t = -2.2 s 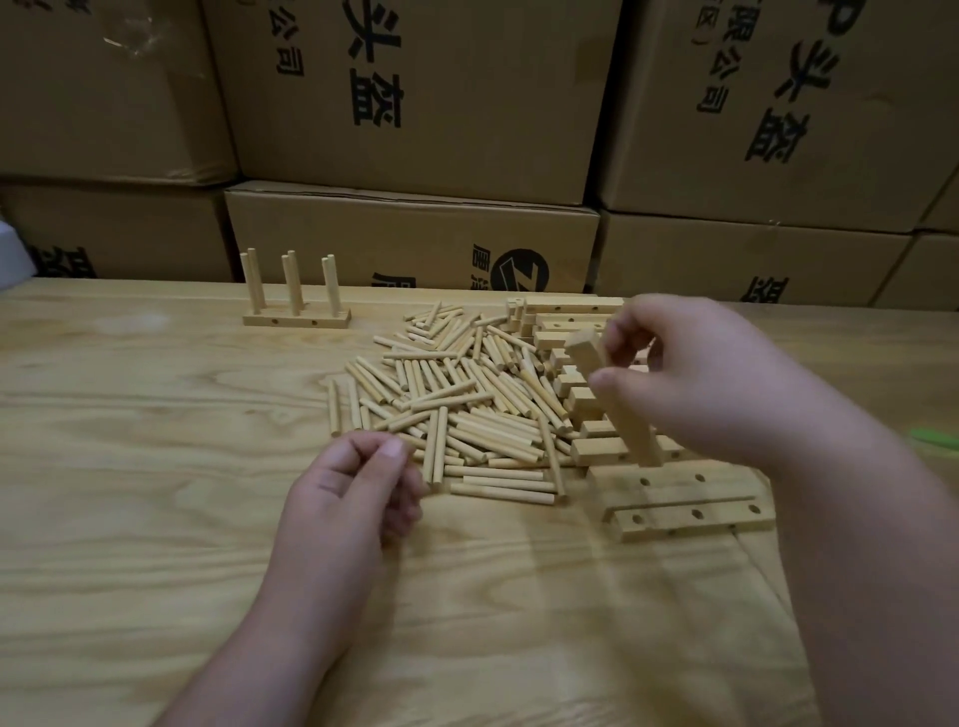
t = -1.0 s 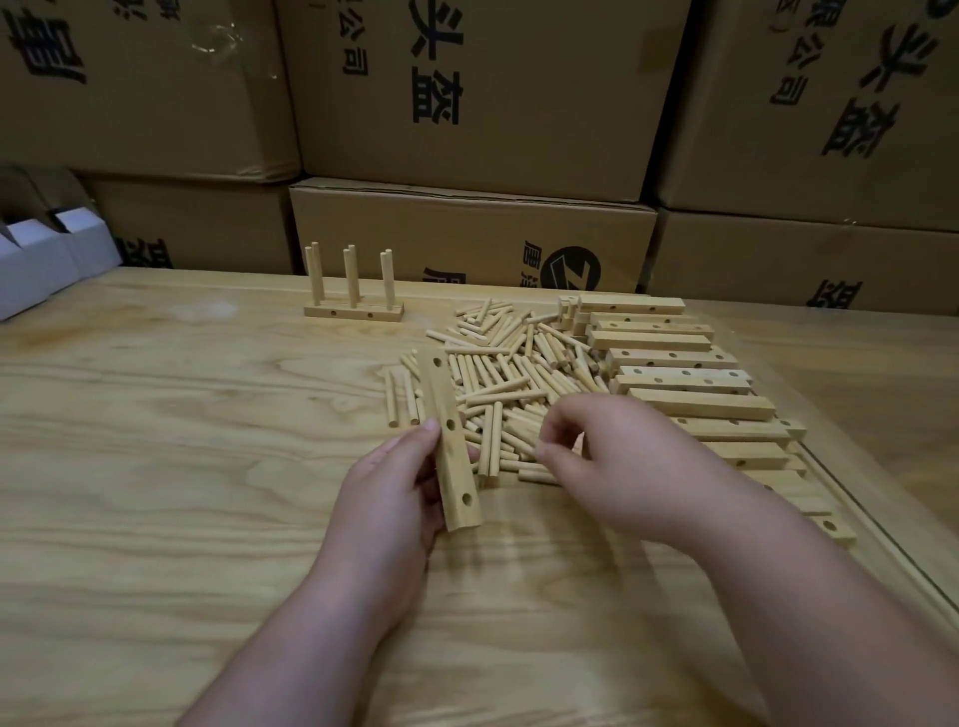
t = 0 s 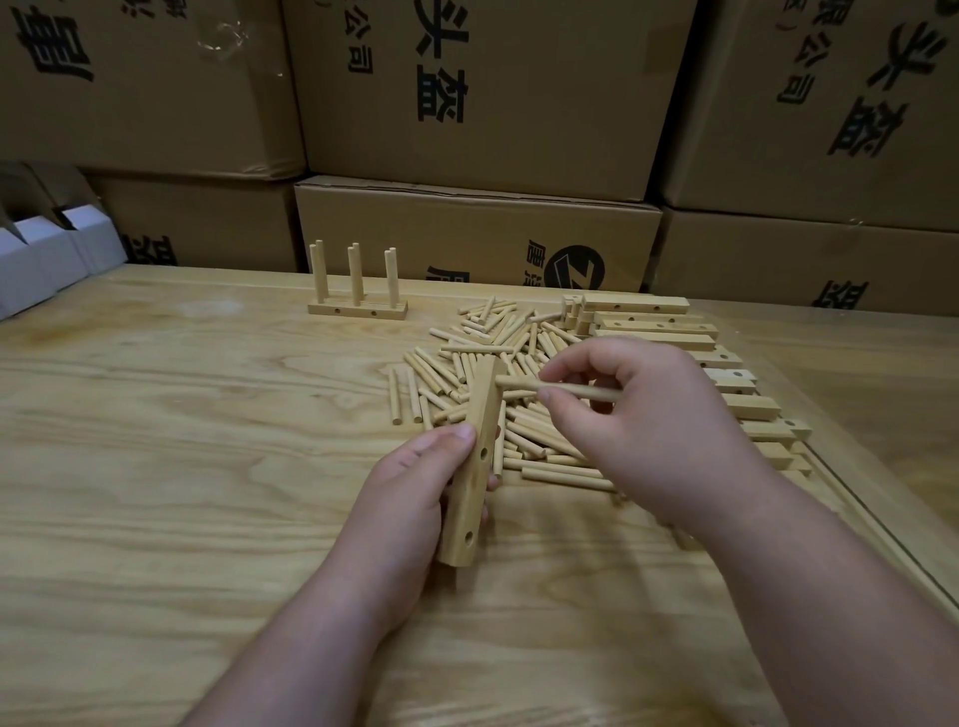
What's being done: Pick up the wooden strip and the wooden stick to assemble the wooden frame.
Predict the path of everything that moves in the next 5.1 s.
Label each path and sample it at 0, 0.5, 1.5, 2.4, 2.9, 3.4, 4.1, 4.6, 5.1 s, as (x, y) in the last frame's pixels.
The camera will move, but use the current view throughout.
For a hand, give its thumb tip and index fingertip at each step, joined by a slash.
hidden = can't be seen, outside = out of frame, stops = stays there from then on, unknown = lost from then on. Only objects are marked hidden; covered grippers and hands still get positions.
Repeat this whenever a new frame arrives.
wooden strip with holes: (472, 459) (486, 466) (474, 507) (456, 507) (479, 515) (461, 513) (440, 439) stops
round wooden stick: (559, 388) (562, 385) (540, 412) (521, 423) (519, 428) (508, 428) (492, 343) (500, 347) (500, 350)
round wooden stick: (566, 480) (566, 480) (566, 480) (566, 480) (566, 480) (566, 480) (566, 480) (542, 480) (505, 427)
left hand: (472, 426)/(502, 439) (492, 440)/(504, 414) (482, 439)/(496, 434) (479, 435)/(502, 446) (493, 450)/(505, 420) (483, 442)/(503, 432) (430, 407)/(469, 428) stops
right hand: (539, 389)/(537, 386) (548, 378)/(546, 393) (522, 411)/(518, 406) (511, 420)/(503, 414) (516, 408)/(514, 435) (510, 422)/(511, 436) (576, 363)/(558, 385) (559, 479)/(561, 483) (516, 437)/(517, 441)

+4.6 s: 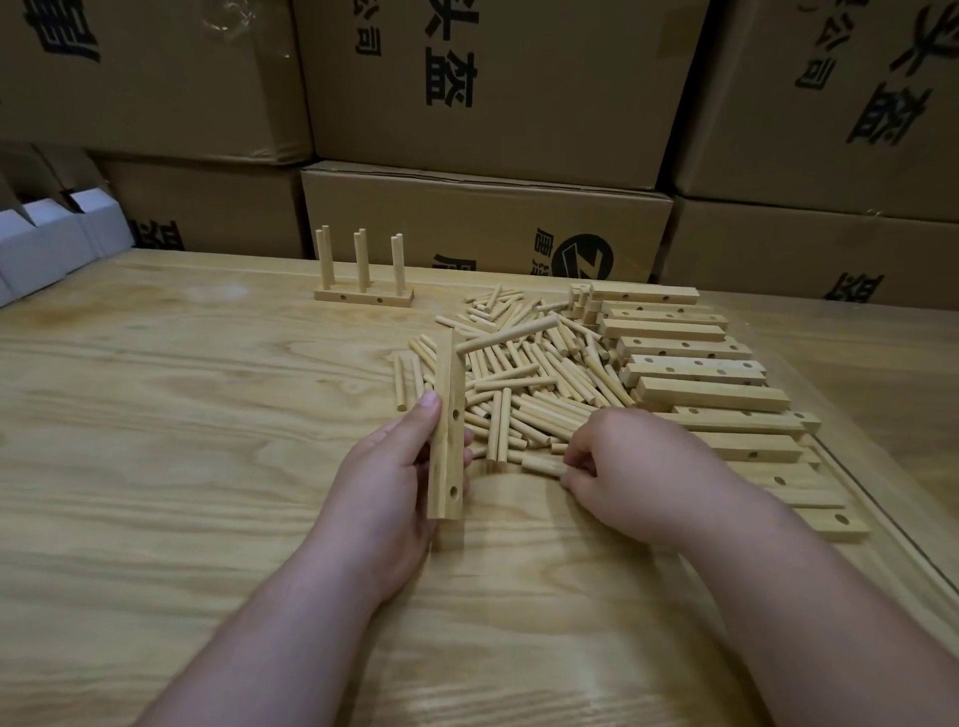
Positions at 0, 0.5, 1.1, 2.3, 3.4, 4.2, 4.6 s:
wooden strip with holes: (447, 424) (448, 424) (463, 428) (475, 426) (412, 411) (430, 414) (433, 421)
round wooden stick: (506, 333) (507, 335) (524, 341) (542, 335) (449, 307) (482, 326) (480, 329)
round wooden stick: (547, 466) (512, 410) (526, 418) (534, 411) (455, 356) (487, 384) (486, 386)
round wooden stick: (542, 454) (542, 454) (542, 454) (542, 454) (527, 467) (497, 457) (495, 470)
left hand: (437, 394)/(468, 408) (440, 393)/(473, 411) (464, 399)/(490, 414) (490, 409)/(493, 412) (401, 384)/(427, 401) (419, 386)/(446, 410) (405, 377)/(454, 412)
right hand: (563, 467)/(566, 471) (521, 423)/(522, 428) (512, 429)/(509, 419) (524, 401)/(520, 403) (539, 468)/(545, 466) (494, 463)/(497, 461) (489, 475)/(486, 472)

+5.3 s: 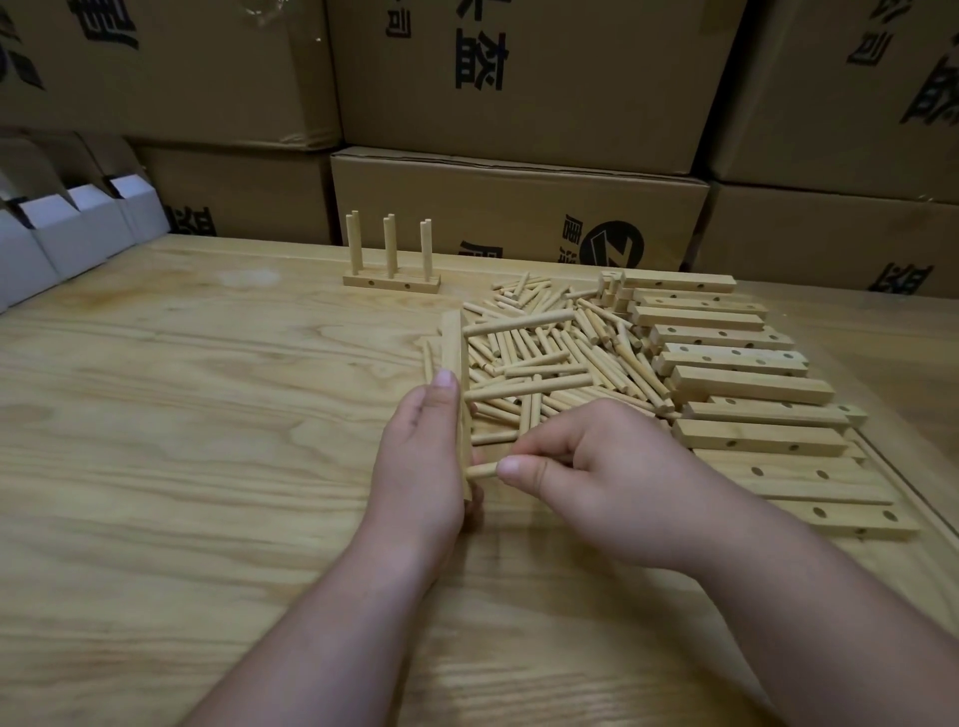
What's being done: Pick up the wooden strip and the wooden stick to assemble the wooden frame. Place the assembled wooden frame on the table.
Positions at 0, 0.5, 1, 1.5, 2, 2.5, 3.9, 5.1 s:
wooden strip with holes: (460, 402) (460, 396) (473, 385) (471, 396) (487, 387) (455, 383) hidden hidden
round wooden stick: (518, 322) (512, 312) (544, 331) (527, 316) (558, 321) (417, 285) hidden hidden
round wooden stick: (527, 387) (526, 378) (542, 404) (538, 383) (560, 396) (488, 310) hidden hidden
round wooden stick: (491, 469) (518, 458) (484, 480) (492, 468) (502, 477) (553, 349) hidden hidden
left hand: (438, 367)/(484, 409) (444, 363)/(481, 398) (464, 367)/(479, 415) (455, 369)/(495, 381) (485, 369)/(520, 384) (454, 364)/(464, 365) unknown
right hand: (493, 460)/(494, 482) (490, 462)/(504, 459) (481, 479)/(462, 474) (491, 464)/(485, 455) (499, 474)/(514, 514) (541, 380)/(557, 346) unknown

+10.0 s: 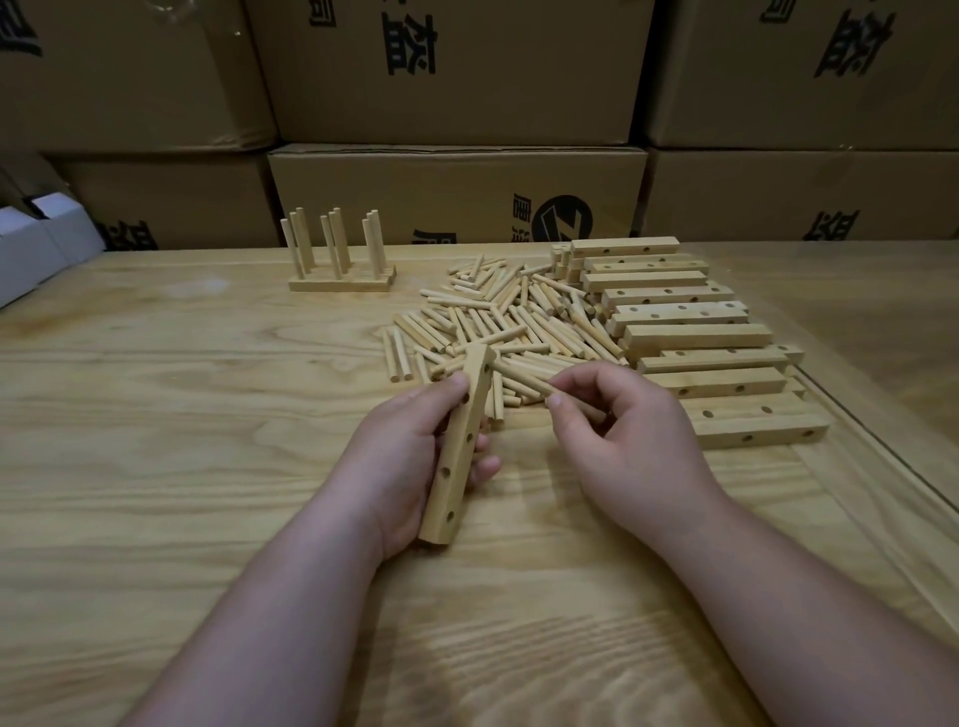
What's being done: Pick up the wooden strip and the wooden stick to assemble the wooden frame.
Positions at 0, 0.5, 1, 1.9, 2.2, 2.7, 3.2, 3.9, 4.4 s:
wooden strip with holes: (457, 444) (457, 445) (467, 449) (427, 402) stops
round wooden stick: (548, 390) (549, 386) (539, 381) (446, 302) (458, 306) (451, 304) (463, 312) (474, 317) (480, 320)
round wooden stick: hidden hidden hidden (471, 413) (480, 411) (547, 383) (542, 383) (481, 405) (492, 391)
round wooden stick: hidden hidden hidden hidden hidden hidden hidden (492, 417) (486, 447)
left hand: (467, 372)/(487, 393) (478, 373)/(486, 393) (492, 383)/(495, 393) (406, 345)/(434, 360) (413, 348)/(437, 362) (413, 351)/(437, 362) (407, 350)/(436, 363) (404, 344)/(441, 360) (410, 343)/(445, 359)
right hand: (549, 400)/(547, 397) (552, 392)/(544, 381) (560, 385)/(549, 387) (489, 438)/(476, 375) (491, 426)/(487, 414) (536, 386)/(529, 365) (530, 391)/(519, 375) (524, 406)/(512, 372) (515, 393)/(512, 377)

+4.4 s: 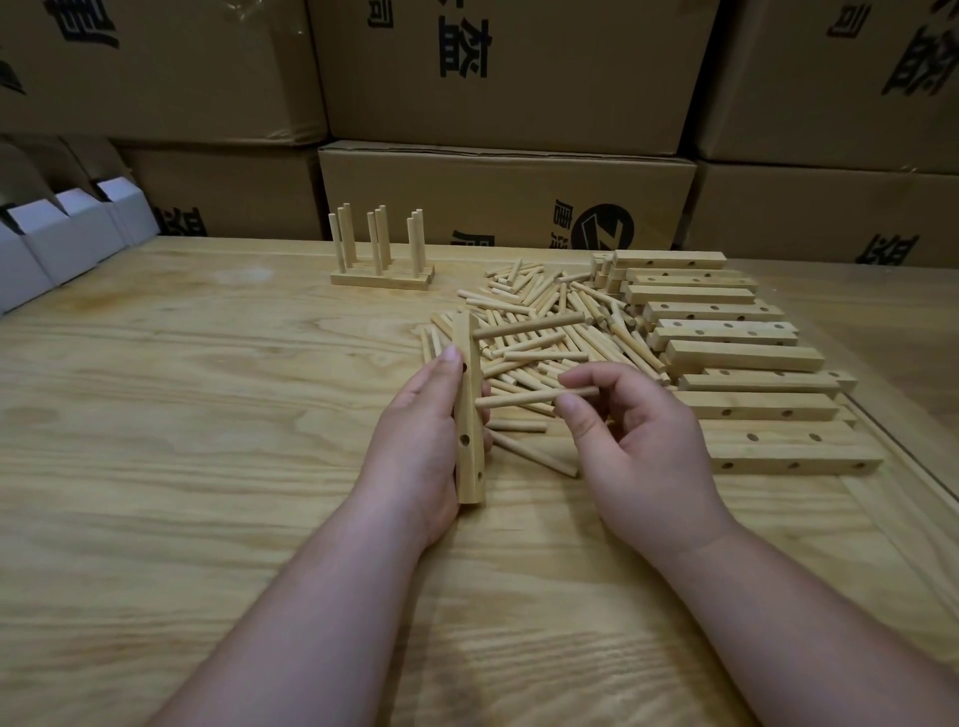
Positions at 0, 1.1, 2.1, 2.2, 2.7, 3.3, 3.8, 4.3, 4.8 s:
wooden strip with holes: (469, 408) (466, 392) (469, 369) (439, 361) (449, 361) (461, 360) stops
round wooden stick: (527, 325) (538, 326) (538, 301) (488, 276) (504, 280) (530, 293) (537, 301) (531, 309) (532, 308)
round wooden stick: (536, 397) (533, 394) (537, 364) (493, 336) (505, 341) (524, 357) (533, 366) stops
round wooden stick: (535, 454) (535, 454) (535, 454) (535, 454) (525, 448) (514, 441) (513, 434) (504, 437) (504, 437)
left hand: (455, 344)/(490, 361) (471, 355)/(490, 374) (457, 356)/(493, 381) (425, 351)/(465, 373) (434, 346)/(464, 365) (449, 345)/(484, 367) (444, 352)/(495, 363) stops
right hand: (558, 401)/(558, 385) (555, 407)/(549, 390) (561, 399)/(573, 373) (529, 436)/(542, 401) (534, 433)/(535, 425) (514, 455)/(510, 439) (522, 435)/(509, 424) (516, 438)/(506, 431) (513, 445)/(502, 443)

